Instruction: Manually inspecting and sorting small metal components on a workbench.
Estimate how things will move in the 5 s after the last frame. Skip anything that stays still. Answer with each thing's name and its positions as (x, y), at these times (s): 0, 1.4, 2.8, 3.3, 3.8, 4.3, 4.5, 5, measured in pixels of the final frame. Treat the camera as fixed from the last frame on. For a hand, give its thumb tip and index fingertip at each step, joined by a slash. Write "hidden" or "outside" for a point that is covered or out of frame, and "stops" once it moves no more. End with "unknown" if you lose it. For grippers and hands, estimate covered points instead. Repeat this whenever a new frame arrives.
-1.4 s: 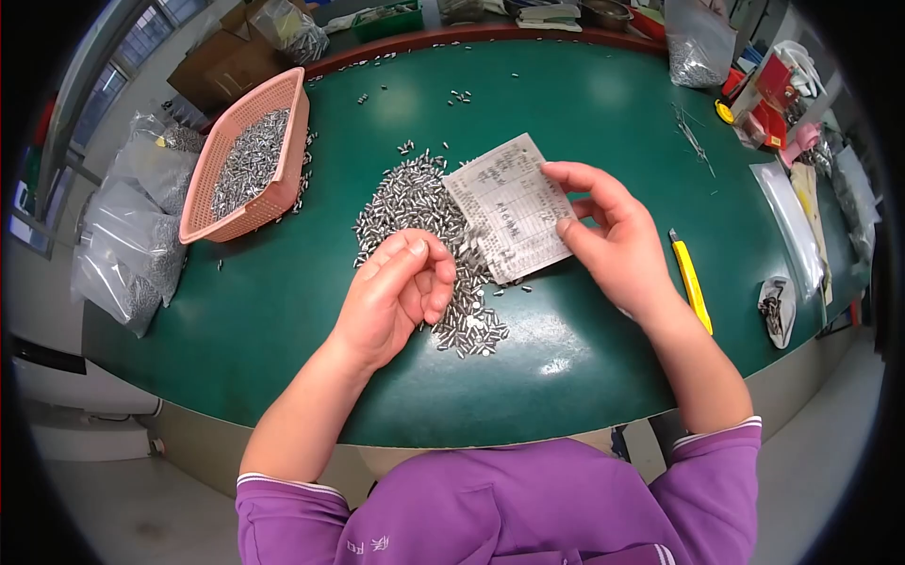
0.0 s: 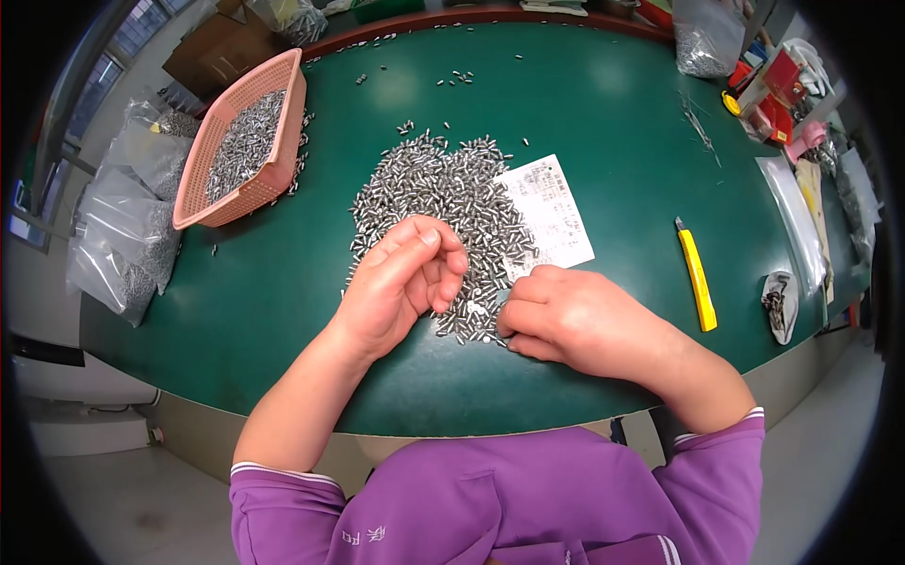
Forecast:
left hand: (430, 227)/(451, 239) (462, 258)/(468, 255) (469, 263)/(498, 284) (482, 278)/(498, 268) (485, 282)/(493, 284) (484, 279)/(499, 274) (490, 285)/(500, 281) (471, 269)/(500, 275)
right hand: (522, 344)/(516, 332) (520, 299)/(515, 285) (556, 232)/(555, 221) (542, 260)/(543, 248) (526, 268)/(528, 256) (519, 275)/(519, 266) (508, 290)/(505, 277) (538, 259)/(535, 248)

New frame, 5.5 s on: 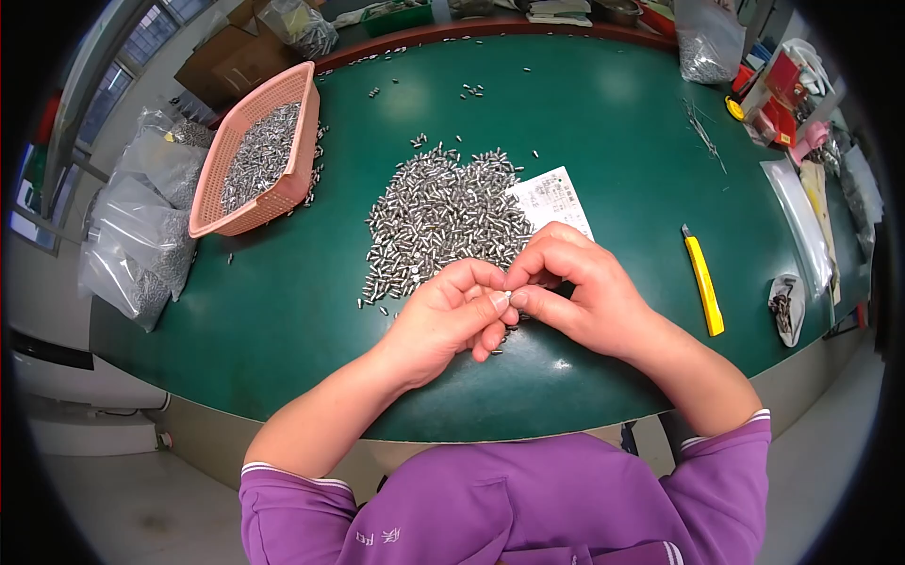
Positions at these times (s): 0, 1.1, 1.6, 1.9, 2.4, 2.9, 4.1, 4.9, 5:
left hand: (500, 288)/(507, 287) (494, 282)/(505, 274) (493, 279)/(507, 284) (481, 273)/(506, 277) (502, 290)/(508, 290) (486, 278)/(506, 285) (482, 277)/(508, 283) (490, 275)/(504, 285) (489, 275)/(504, 285)
right hand: (519, 297)/(519, 284) (527, 280)/(530, 268) (540, 260)/(542, 245) (558, 256)/(559, 249) (521, 295)/(517, 284) (545, 262)/(543, 250) (540, 265)/(541, 253) stops

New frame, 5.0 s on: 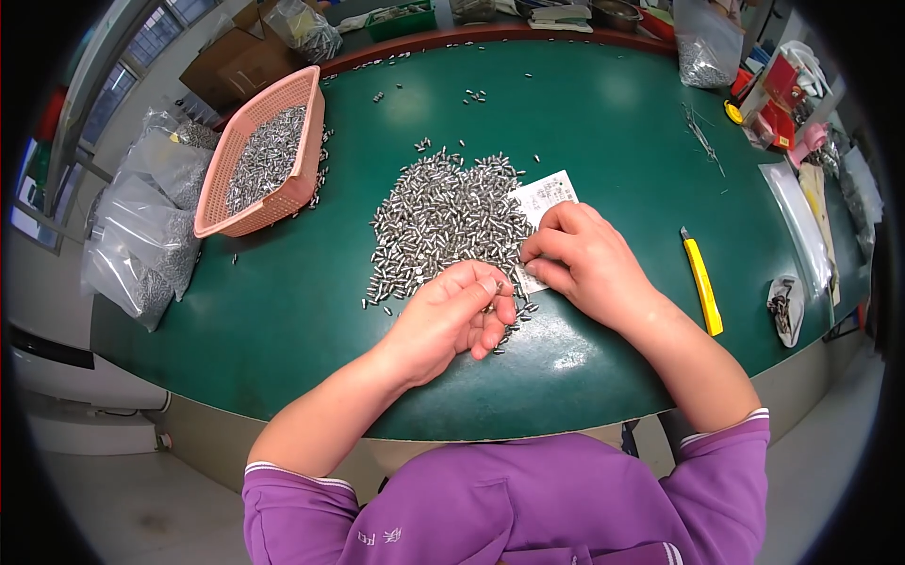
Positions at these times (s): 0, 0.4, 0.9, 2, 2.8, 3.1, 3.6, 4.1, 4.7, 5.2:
right hand: (539, 266)/(538, 254) (525, 284)/(529, 267) (555, 251)/(551, 237) (554, 257)/(548, 242) (538, 271)/(540, 260) (518, 292)/(518, 280) (542, 267)/(540, 253) (519, 292)/(520, 278) (532, 271)/(536, 260) (525, 272)/(521, 260)

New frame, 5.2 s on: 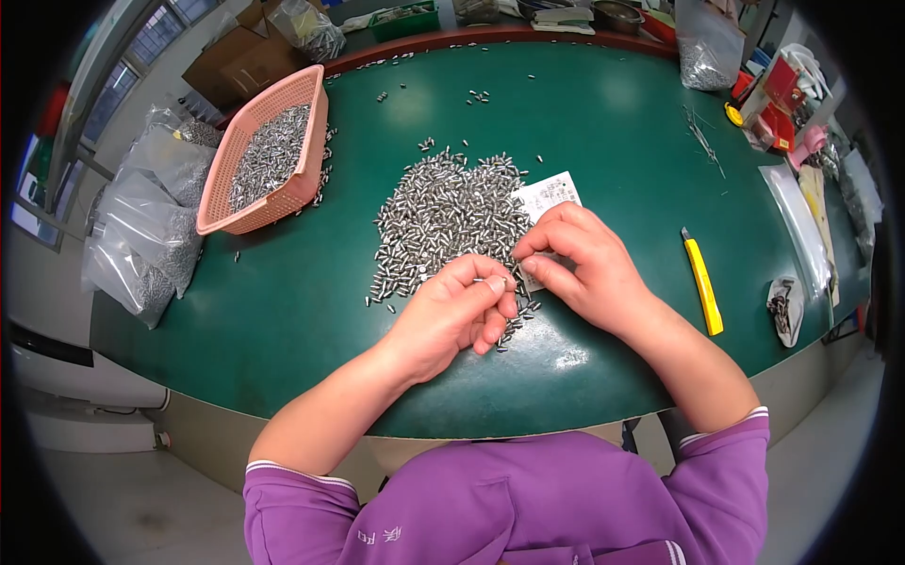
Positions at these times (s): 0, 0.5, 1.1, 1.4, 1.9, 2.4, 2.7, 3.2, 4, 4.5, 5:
left hand: (498, 276)/(513, 277) (496, 273)/(512, 277) (494, 269)/(514, 285) (489, 267)/(514, 281) (499, 277)/(511, 274) (486, 265)/(511, 280) (496, 277)/(512, 281) (496, 273)/(510, 280) (501, 277)/(511, 283) (479, 261)/(509, 274) unknown
right hand: (529, 271)/(525, 258) (530, 271)/(532, 258) (536, 265)/(527, 251) (542, 260)/(543, 251) (527, 273)/(528, 263) (545, 256)/(542, 247) (543, 257)/(544, 248) (540, 252)/(534, 240) (521, 279)/(517, 266) (550, 251)/(539, 234) (546, 255)/(537, 245)

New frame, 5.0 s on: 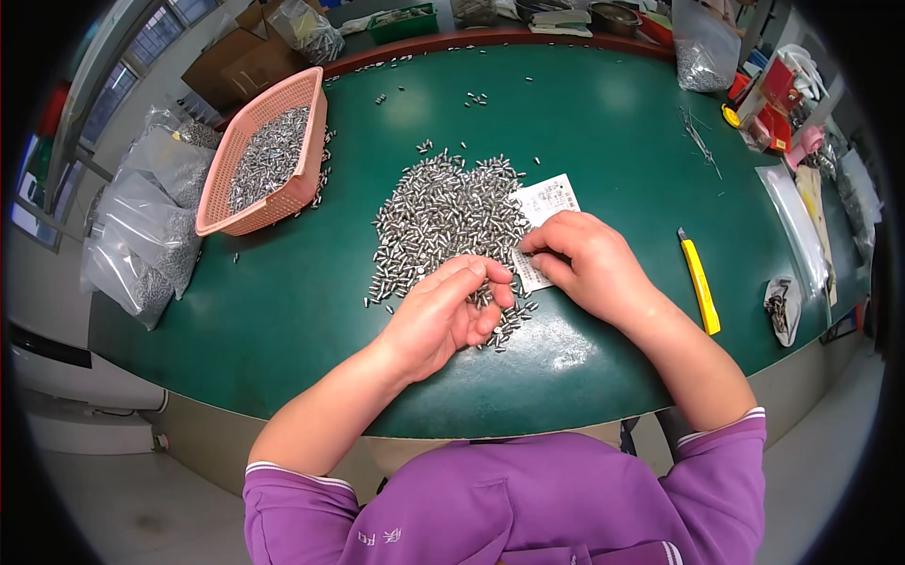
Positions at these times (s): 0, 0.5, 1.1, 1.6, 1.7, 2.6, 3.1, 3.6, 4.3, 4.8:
handful of small silver metal components: (481, 296) (481, 297) (482, 297) (471, 285) (469, 282) (450, 262) (473, 287) (477, 280) (484, 287) (480, 290)
right hand: (543, 256)/(534, 246) (565, 233)/(557, 223) (555, 243)/(551, 230) (510, 226)/(496, 214) (520, 196)/(499, 179) (563, 245)/(523, 236) (585, 259)/(578, 244) (566, 271)/(564, 261) (550, 274)/(548, 262) (532, 278)/(533, 269)

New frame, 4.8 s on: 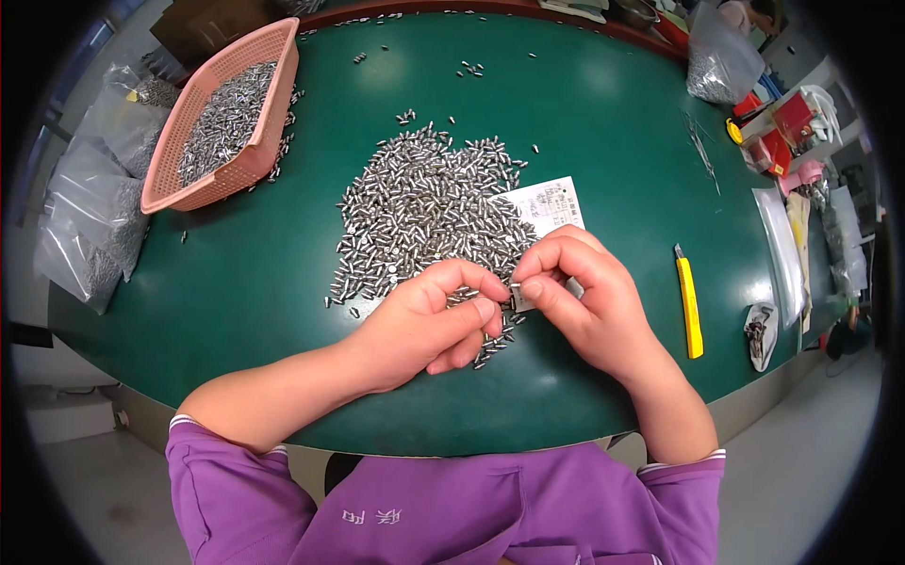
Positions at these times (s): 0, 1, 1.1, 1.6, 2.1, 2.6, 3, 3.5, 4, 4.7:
left hand: (489, 302)/(500, 297) (478, 289)/(500, 295) (478, 288)/(499, 295) (491, 299)/(497, 300) (484, 290)/(492, 287) (479, 291)/(495, 292) (480, 285)/(493, 291) (493, 298)/(494, 300) (479, 280)/(498, 294) (484, 290)/(494, 296)
right hand: (523, 287)/(526, 276) (520, 282)/(518, 268) (518, 281)/(518, 269) (514, 299)/(518, 286) (504, 307)/(511, 295) (554, 259)/(555, 239) (534, 272)/(532, 259) (509, 312)/(510, 293) (529, 283)/(529, 270) (530, 276)/(531, 266)

